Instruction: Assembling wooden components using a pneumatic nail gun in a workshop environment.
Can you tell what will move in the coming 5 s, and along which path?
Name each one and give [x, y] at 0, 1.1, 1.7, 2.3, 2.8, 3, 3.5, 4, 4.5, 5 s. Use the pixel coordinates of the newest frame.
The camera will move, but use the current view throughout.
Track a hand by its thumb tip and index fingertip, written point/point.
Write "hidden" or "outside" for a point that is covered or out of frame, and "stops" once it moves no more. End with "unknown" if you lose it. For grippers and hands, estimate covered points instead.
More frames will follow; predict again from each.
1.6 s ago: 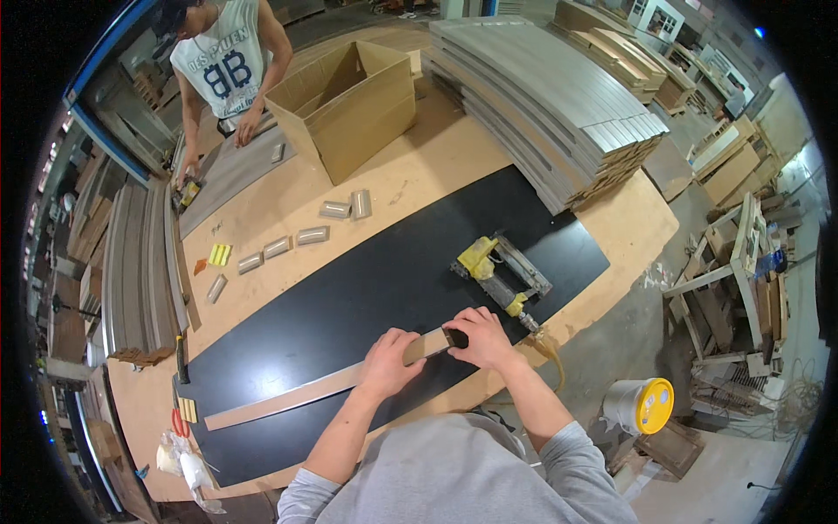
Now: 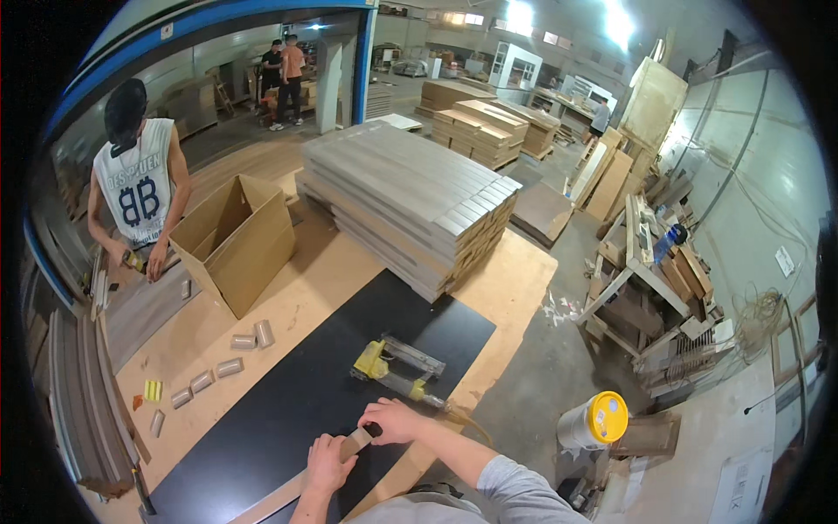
long wooden strip: [291, 490] [288, 490] [293, 487] [290, 490] [286, 504] stops

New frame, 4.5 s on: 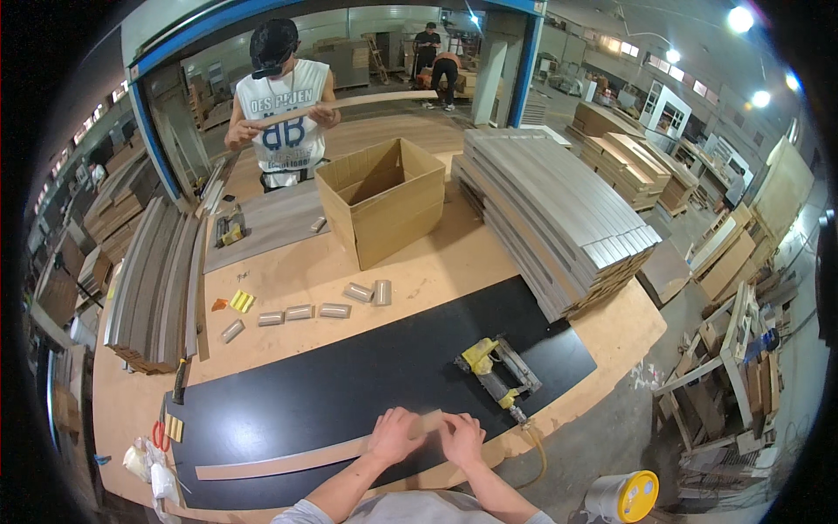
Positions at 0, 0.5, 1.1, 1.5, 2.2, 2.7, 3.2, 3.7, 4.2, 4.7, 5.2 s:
yellow pneumatic nail gun: [498, 371] [498, 371] [496, 364] [503, 388] [472, 416] [476, 424] [483, 409] [490, 386] [490, 386] [495, 375] [465, 416]
right hand: [442, 426]/[443, 417] [443, 426]/[448, 420] [476, 379]/[487, 337] [495, 387]/[489, 351] [459, 426]/[447, 399] [460, 436]/[451, 406] [466, 418]/[467, 385] [450, 426]/[452, 403] [444, 426]/[447, 413] [476, 385]/[492, 347] [461, 426]/[446, 394]

